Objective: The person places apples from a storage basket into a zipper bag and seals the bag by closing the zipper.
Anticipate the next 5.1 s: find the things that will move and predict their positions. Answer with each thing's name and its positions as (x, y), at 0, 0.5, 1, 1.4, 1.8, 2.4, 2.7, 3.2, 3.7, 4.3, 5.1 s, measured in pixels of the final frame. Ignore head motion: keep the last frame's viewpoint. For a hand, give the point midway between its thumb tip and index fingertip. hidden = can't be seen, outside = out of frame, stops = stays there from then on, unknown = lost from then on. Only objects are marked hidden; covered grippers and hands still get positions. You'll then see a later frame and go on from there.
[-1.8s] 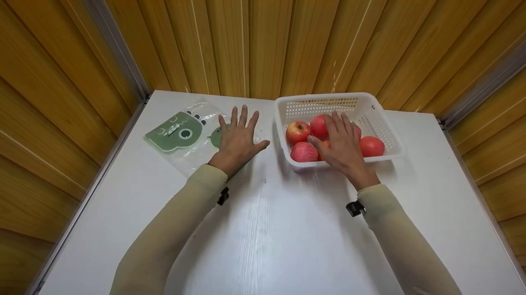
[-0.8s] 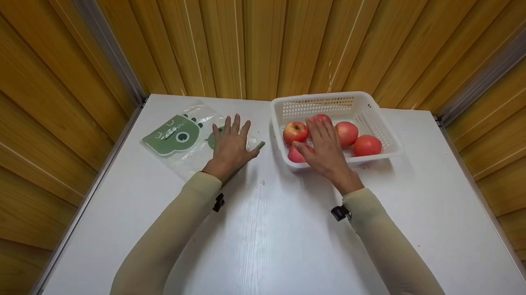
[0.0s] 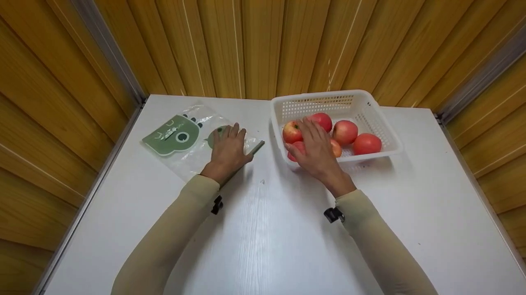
clear zipper bag with green print: (198, 145) (198, 145) (198, 145) (201, 145) (201, 145) (202, 143) (202, 142) (204, 144) (205, 144) (207, 145) (212, 144)
left hand: (252, 145) (248, 154) (244, 158) (242, 157) (242, 163) (241, 164) (242, 160) (245, 153) (243, 150) (243, 146) (245, 143)
right hand: (296, 137) (292, 139) (286, 142) (282, 144) (279, 145) (279, 147) (277, 147) (276, 148) (270, 145) (255, 144) (248, 146)

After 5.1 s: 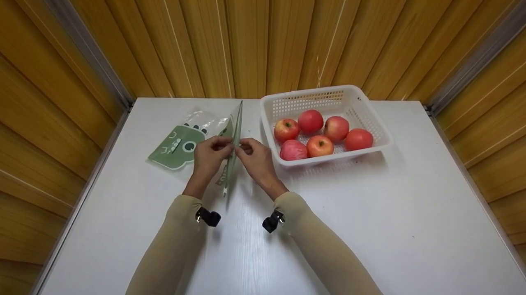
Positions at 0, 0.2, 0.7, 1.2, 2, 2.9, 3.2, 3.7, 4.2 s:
left hand: (236, 146) (236, 146) (222, 144) (196, 140) (195, 138) (203, 143) (202, 141) (206, 139) (210, 139)
right hand: (240, 148) (241, 150) (246, 157) (250, 164) (250, 166) (251, 164) (251, 164) (252, 164) (264, 148)

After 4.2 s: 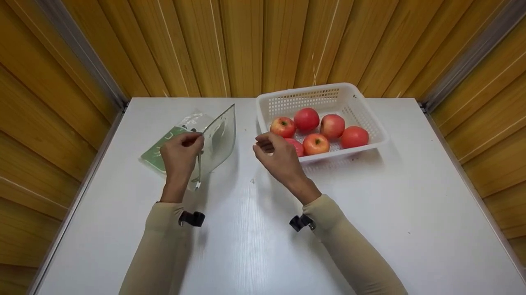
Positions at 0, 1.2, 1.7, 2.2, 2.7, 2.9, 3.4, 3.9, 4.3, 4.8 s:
orange-red apple: (316, 144) (316, 144) (316, 144) (314, 144) (315, 145) (314, 144) (313, 140) (311, 129) (304, 125) (277, 128)
right hand: (260, 147) (300, 134) (308, 136) (313, 140) (314, 144) (313, 145) (315, 140) (317, 127) (310, 123) (285, 126)

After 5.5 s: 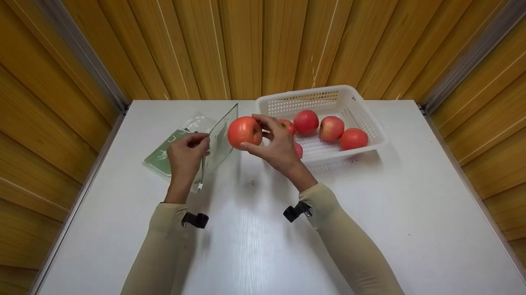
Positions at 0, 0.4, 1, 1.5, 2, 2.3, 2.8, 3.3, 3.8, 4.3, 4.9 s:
clear zipper bag with green print: (198, 151) (198, 150) (200, 151) (201, 152) (201, 154) (204, 156) stops
orange-red apple: (245, 133) (234, 133) (233, 139) (233, 144) (234, 151) (233, 160) (224, 161) stops
right hand: (252, 132) (240, 133) (235, 139) (235, 146) (234, 153) (234, 152) (244, 146) (261, 139) (277, 133) (285, 135) (290, 143)

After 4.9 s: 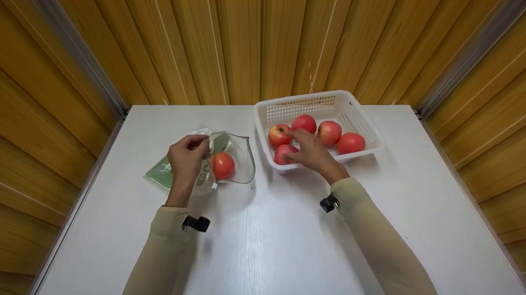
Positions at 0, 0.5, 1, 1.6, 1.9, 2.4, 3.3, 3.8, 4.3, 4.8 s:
pinkish-red apple: (285, 155) (286, 155) (287, 154) (286, 153) (285, 147) (283, 140) (261, 144) (245, 152) (239, 159) (235, 162)
right hand: (288, 147) (287, 156) (286, 157) (287, 154) (288, 145) (285, 140) (265, 146) (248, 153) (241, 161) (236, 166)

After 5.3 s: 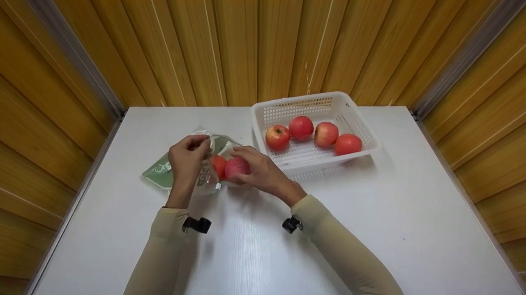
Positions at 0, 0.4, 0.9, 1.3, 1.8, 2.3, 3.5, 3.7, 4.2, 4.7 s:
right hand: (235, 168) (242, 163) (253, 155) (267, 151) (291, 148) (311, 144) (345, 140) stops

